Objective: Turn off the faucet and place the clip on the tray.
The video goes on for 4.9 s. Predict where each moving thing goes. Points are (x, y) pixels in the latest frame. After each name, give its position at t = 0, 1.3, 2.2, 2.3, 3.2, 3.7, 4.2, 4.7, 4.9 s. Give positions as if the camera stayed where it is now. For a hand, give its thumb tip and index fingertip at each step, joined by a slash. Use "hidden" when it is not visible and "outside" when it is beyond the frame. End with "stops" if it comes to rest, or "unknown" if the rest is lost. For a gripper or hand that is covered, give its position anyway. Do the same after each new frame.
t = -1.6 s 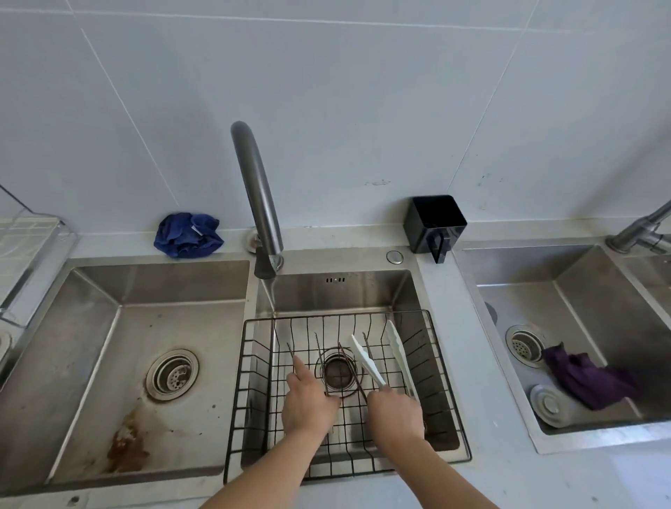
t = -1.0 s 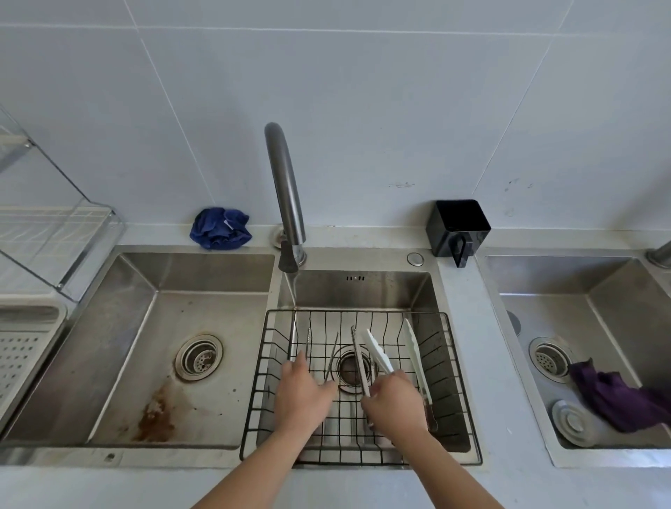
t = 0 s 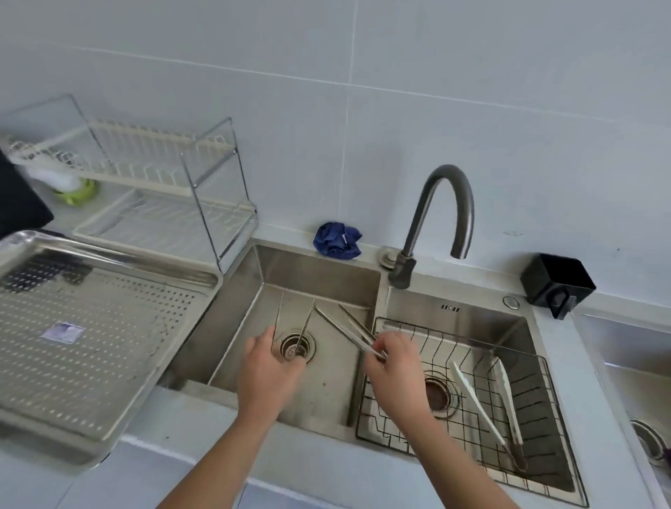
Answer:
thin metal tongs: (290, 336) (62, 338) (73, 331) stops
dark steel tongs: (354, 334) (121, 309) (117, 318) (116, 318) (119, 326) stops
white tongs: (494, 410) (494, 410) (494, 410) (494, 410) (494, 410) (494, 410) (494, 410) (482, 396) (481, 393)
left hand: (295, 357)/(271, 322) (53, 349)/(27, 327) (53, 348)/(49, 321) (53, 347)/(47, 318) (169, 344)/(175, 310) (313, 383)/(315, 352) (394, 376)/(390, 337) (401, 388)/(390, 352) (399, 387)/(390, 352)
right hand: (371, 355)/(372, 355) (132, 314)/(132, 314) (111, 338)/(118, 327) (109, 339)/(120, 326) (198, 339)/(218, 321) (358, 381)/(370, 363) (449, 400)/(462, 389) (465, 406)/(503, 382) (469, 406)/(504, 378)

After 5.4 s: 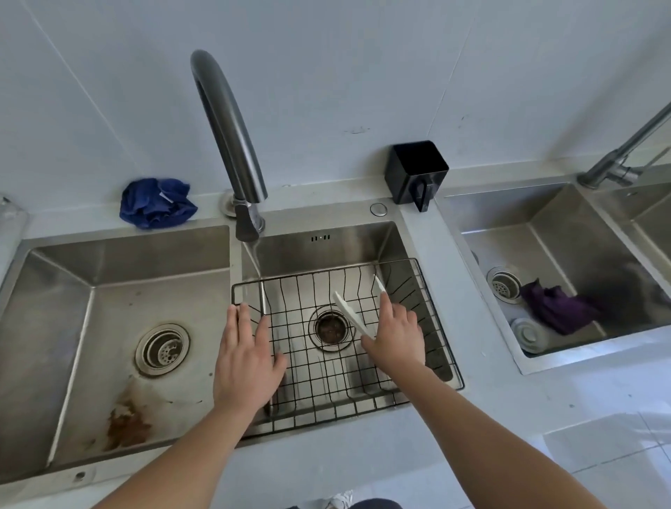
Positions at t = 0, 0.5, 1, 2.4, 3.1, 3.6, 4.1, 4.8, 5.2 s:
white tongs: (372, 315) (376, 309) (282, 310) outside outside outside outside outside outside
left hand: (277, 356)/(260, 321) (277, 355)/(257, 319) (208, 366)/(165, 325) outside outside outside outside outside outside
right hand: (364, 333)/(387, 292) (368, 332)/(401, 286) (277, 344)/(302, 274) outside outside outside outside outside outside

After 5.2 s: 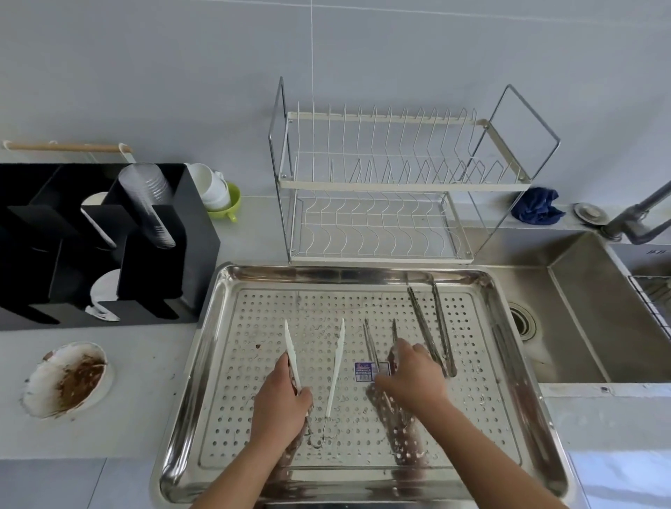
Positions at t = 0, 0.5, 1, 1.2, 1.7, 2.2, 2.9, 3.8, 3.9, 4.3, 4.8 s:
thin metal tongs: (383, 372) (375, 377) (371, 377) (373, 379) (375, 383) stops
dark steel tongs: (433, 331) (433, 331) (433, 331) (433, 331) (433, 331) (444, 348) (430, 381) (431, 393) stops
left hand: (307, 386)/(289, 350) (308, 384)/(290, 350) (306, 384)/(290, 349) (307, 386)/(294, 353) (309, 385)/(292, 351) (288, 387)/(285, 365) (305, 382)/(295, 373) (311, 390)/(305, 378) stops
right hand: (381, 378)/(396, 360) (365, 377)/(390, 344) (363, 379)/(386, 355) (361, 382)/(386, 363) (363, 386)/(389, 369) (423, 349)/(443, 333) (420, 386)/(432, 366) (418, 402)/(426, 381) stops

